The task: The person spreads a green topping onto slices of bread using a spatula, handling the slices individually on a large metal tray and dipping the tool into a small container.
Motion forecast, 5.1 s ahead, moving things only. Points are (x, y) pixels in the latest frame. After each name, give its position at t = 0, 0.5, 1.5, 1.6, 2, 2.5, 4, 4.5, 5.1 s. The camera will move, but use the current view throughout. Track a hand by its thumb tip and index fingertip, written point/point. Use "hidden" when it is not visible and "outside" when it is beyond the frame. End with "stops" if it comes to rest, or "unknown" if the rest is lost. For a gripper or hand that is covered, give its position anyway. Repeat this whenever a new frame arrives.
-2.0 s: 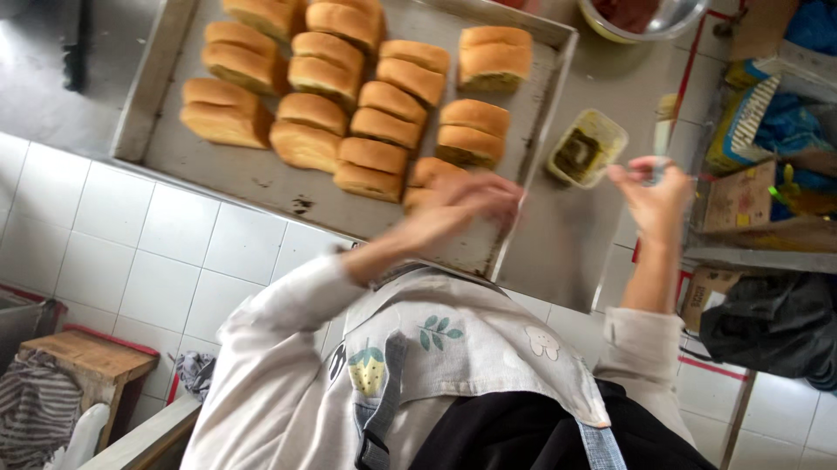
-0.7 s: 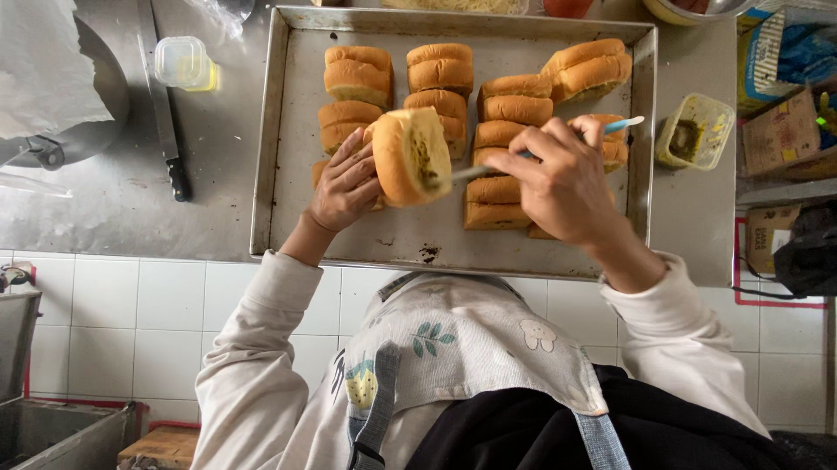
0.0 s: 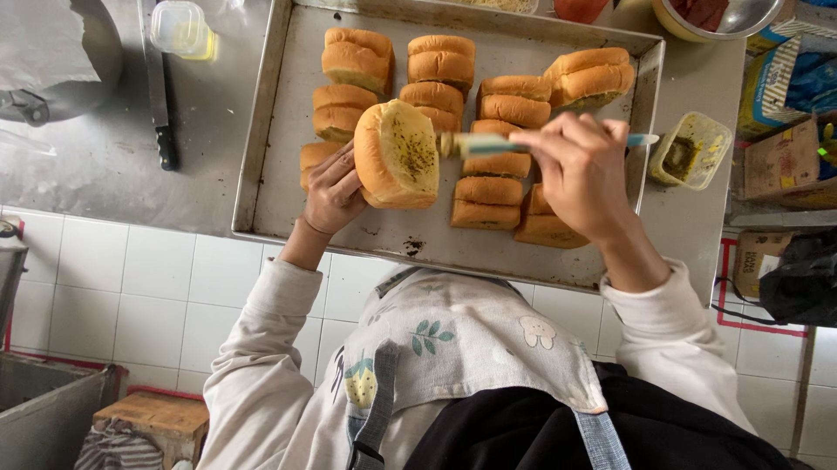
white spatula with blue handle: (530, 142) (530, 129) (529, 159) (569, 133) (567, 131) (491, 139) (440, 176) (681, 99) (698, 167)
split bread piece: (396, 154) (381, 136) (386, 146) (394, 163) (430, 181) stops
split bread piece: (316, 163) (316, 163) (316, 163) (316, 163) (316, 163) (344, 184) (355, 137) (317, 167) (359, 173)
left hand: (381, 172)/(376, 161) (368, 145)/(363, 134) (387, 173)/(390, 160) (411, 194)/(407, 190) (411, 191)/(410, 195) (364, 218)/(353, 194) (356, 167)/(355, 158) (316, 185)/(316, 181) (632, 130)/(636, 122)
right hand: (521, 145)/(506, 146) (542, 138)/(532, 127) (530, 157)/(514, 151) (569, 144)/(553, 133) (575, 142)/(566, 121) (503, 149)/(492, 130) (454, 168)/(425, 161) (687, 131)/(692, 100) (714, 170)/(697, 168)

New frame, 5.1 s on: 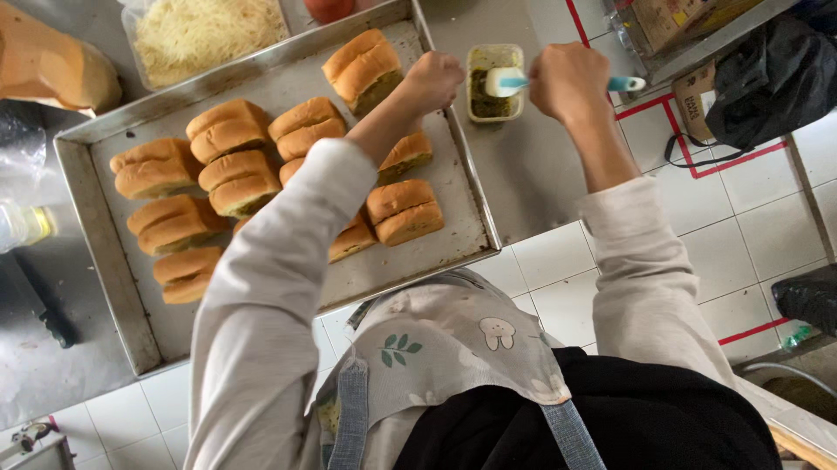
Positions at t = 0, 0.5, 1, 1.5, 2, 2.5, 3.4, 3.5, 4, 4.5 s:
white spatula with blue handle: (534, 82) (510, 78) (553, 54) (430, 15) (318, 119) (180, 180) (220, 147) (201, 171) (562, 55) (518, 80)
split bread piece: (174, 225) (174, 225) (174, 225) (196, 223) (192, 223) (112, 226) (113, 218) (127, 199) (225, 68) (456, 1)
left hand: (453, 86)/(455, 74) (454, 72)/(451, 68) (373, 78)/(378, 57) (197, 224)/(182, 215) (204, 211)/(190, 215) (97, 240)/(123, 218) (84, 233)/(118, 209) (96, 215)/(125, 198) (265, 97)/(261, 66) (472, 1)/outside
right hand: (548, 77)/(534, 83) (519, 74)/(513, 70) (567, 65)/(561, 48) (447, 27)/(439, 13) (338, 126)/(321, 114) (208, 176)/(170, 178) (245, 155)/(217, 160) (238, 171)/(200, 172) (574, 57)/(561, 51) (525, 85)/(530, 76)

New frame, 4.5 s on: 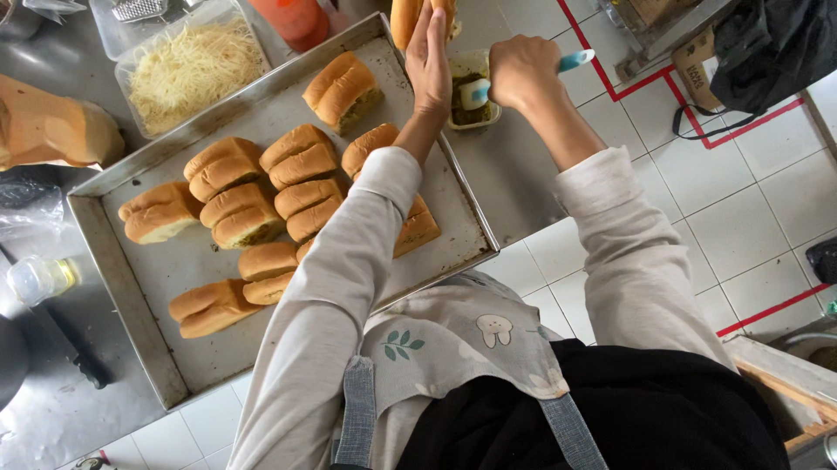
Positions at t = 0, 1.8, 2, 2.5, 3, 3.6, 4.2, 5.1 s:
white spatula with blue handle: (497, 85) outside (402, 78) (310, 114) (363, 43) (581, 26) (530, 78) (532, 84)
split bread piece: (421, 20) (313, 56) (289, 68) (197, 138) (171, 260) (219, 269) stops
left hand: (437, 17)/outside (358, 122)/(346, 99) (341, 124)/(330, 99) (259, 161)/(249, 147) (173, 235)/(202, 244) (300, 179)/(300, 170) (482, 129)/(476, 48) (478, 135)/(475, 50)
right hand: (504, 89)/(509, 79) outside (410, 72)/(383, 81) (338, 110)/(320, 118) (395, 53)/(367, 40) (609, 39)/(597, 22) (543, 82)/(543, 77) (550, 86)/(537, 84)

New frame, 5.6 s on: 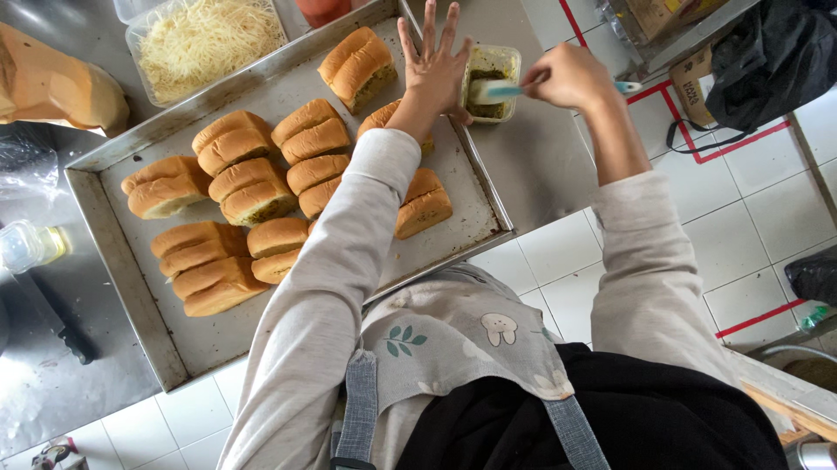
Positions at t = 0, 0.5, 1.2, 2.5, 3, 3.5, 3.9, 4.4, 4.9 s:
white spatula with blue handle: (521, 90) (555, 39) (445, 57) (301, 85) (413, 41) (534, 71) (524, 70) (530, 73) (516, 90)
split bread piece: (166, 187) (166, 187) (137, 173) (163, 152) (184, 106) (432, 1) outside (457, 6) (469, 20)
left hand: (466, 130)/(471, 33) (141, 133)/(133, 124) (149, 171)/(142, 171) (165, 153)/(184, 138) (238, 132)/(231, 100) (479, 30)/outside (462, 55)/(488, 2) (462, 53)/(477, 5) (481, 126)/(485, 30)
right hand: (525, 93)/(524, 83) (568, 57)/(562, 46) (459, 73)/(451, 57) (299, 83)/(281, 89) (462, 65)/(436, 59) (544, 81)/(548, 72) (531, 75)/(534, 66) (539, 78)/(541, 77) (537, 82)/(534, 81)

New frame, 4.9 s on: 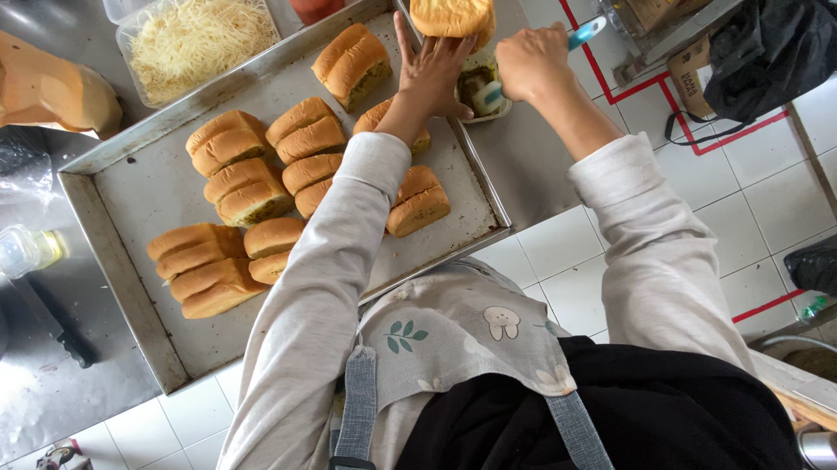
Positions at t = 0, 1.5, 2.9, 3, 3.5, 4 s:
white spatula with blue handle: (504, 87) (471, 7) (351, 44) (359, 83) (432, 80) (378, 90)
split bread piece: (452, 17) (421, 23) (304, 86) (282, 86) (250, 125) (188, 154)
left hand: (468, 124)/(470, 26) (407, 105)/(432, 57) (304, 137)/(325, 118) (303, 148)/(312, 113) (126, 150)/(212, 87) (34, 179)/(126, 129)
right hand: (525, 79)/(522, 78) (507, 8)/(474, 11) (382, 45)/(362, 58) (380, 70)/(371, 76) (331, 77)/(298, 76) (317, 112)/(258, 119)

